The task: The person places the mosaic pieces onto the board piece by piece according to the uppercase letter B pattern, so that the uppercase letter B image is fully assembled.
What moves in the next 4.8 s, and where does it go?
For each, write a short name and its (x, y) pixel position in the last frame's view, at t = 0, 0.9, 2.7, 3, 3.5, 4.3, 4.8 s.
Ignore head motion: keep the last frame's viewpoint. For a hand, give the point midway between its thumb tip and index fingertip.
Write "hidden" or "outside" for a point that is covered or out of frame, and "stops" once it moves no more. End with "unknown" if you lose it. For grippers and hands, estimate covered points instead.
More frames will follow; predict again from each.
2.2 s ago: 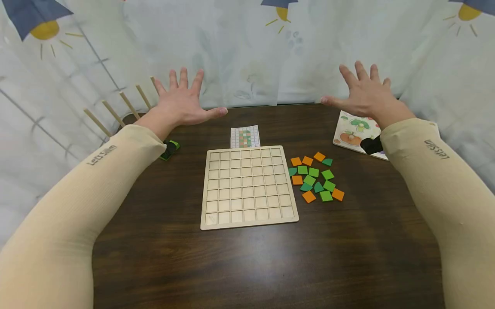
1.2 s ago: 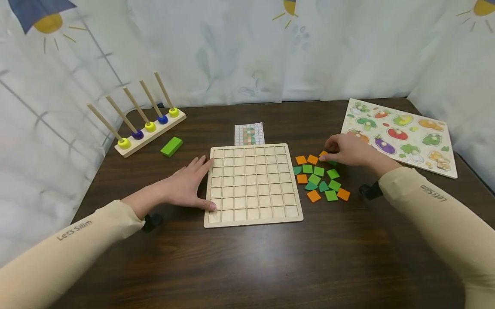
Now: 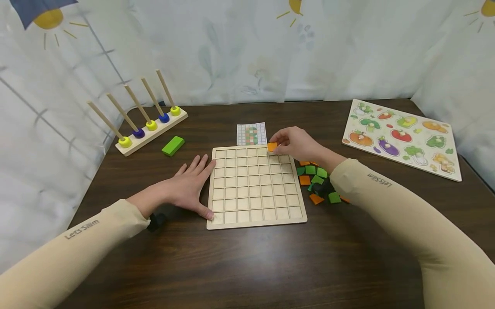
orange square tile: (272, 147) (241, 160) stops
light green square tile: (322, 173) (322, 173) (322, 173) (321, 171) (308, 153) (258, 157) (252, 161)
right hand: (265, 148) (233, 163) (318, 172) (317, 173) (305, 155) (253, 158) (246, 162)

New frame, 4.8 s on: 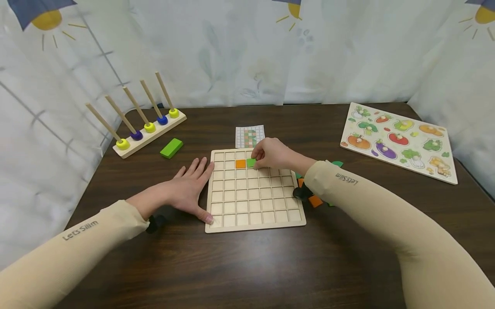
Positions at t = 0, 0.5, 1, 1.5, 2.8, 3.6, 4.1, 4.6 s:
dark green quarter-circle tile: (338, 163) (338, 163) (338, 163) (338, 163) (312, 154) (263, 160) stops
right hand: (245, 165) (245, 164) (279, 148) (320, 155) (306, 154) (256, 161) stops

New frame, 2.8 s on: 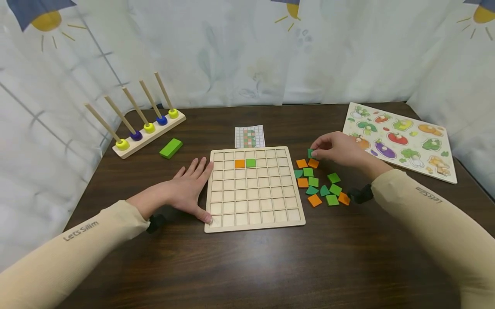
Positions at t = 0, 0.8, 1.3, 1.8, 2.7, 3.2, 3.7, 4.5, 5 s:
dark green quarter-circle tile: (311, 154) (262, 160) stops
right hand: (306, 153) (255, 161) (254, 163) (253, 163) (244, 160) (280, 153) (308, 156) (309, 162) (310, 155)

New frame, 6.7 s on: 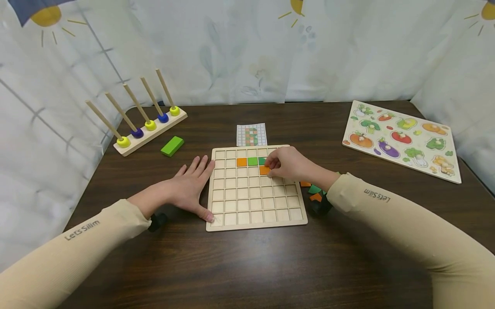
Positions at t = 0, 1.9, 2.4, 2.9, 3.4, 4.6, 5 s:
dark green quarter-circle tile: hidden (300, 169) (296, 163) (283, 166) (280, 170) (264, 180) (264, 180)
right hand: (260, 173) (293, 172) (287, 166) (274, 167) (271, 167) (257, 179) (258, 180)

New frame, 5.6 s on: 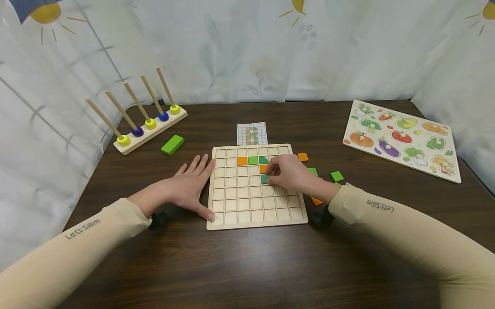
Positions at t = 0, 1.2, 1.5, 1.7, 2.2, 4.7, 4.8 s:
light green square tile: (313, 171) (311, 172) (311, 169) (312, 168) (313, 165) (254, 180) (254, 180)
right hand: (260, 181) (307, 164) (308, 170) (309, 169) (308, 166) (257, 174) (263, 170)

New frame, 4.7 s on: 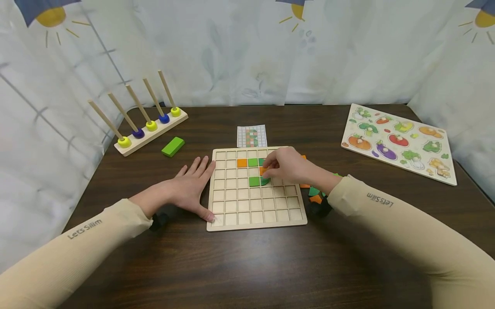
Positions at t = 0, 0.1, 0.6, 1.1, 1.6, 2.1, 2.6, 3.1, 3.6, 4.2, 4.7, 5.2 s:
light green square tile: (336, 179) (336, 179) (336, 179) (335, 178) (318, 163) (274, 163) (246, 169) (242, 172) stops
right hand: (256, 175) (263, 171) (316, 171) (329, 179) (313, 166) (269, 166) (240, 171) (235, 175) (235, 175) (235, 175) (234, 174) (277, 154)

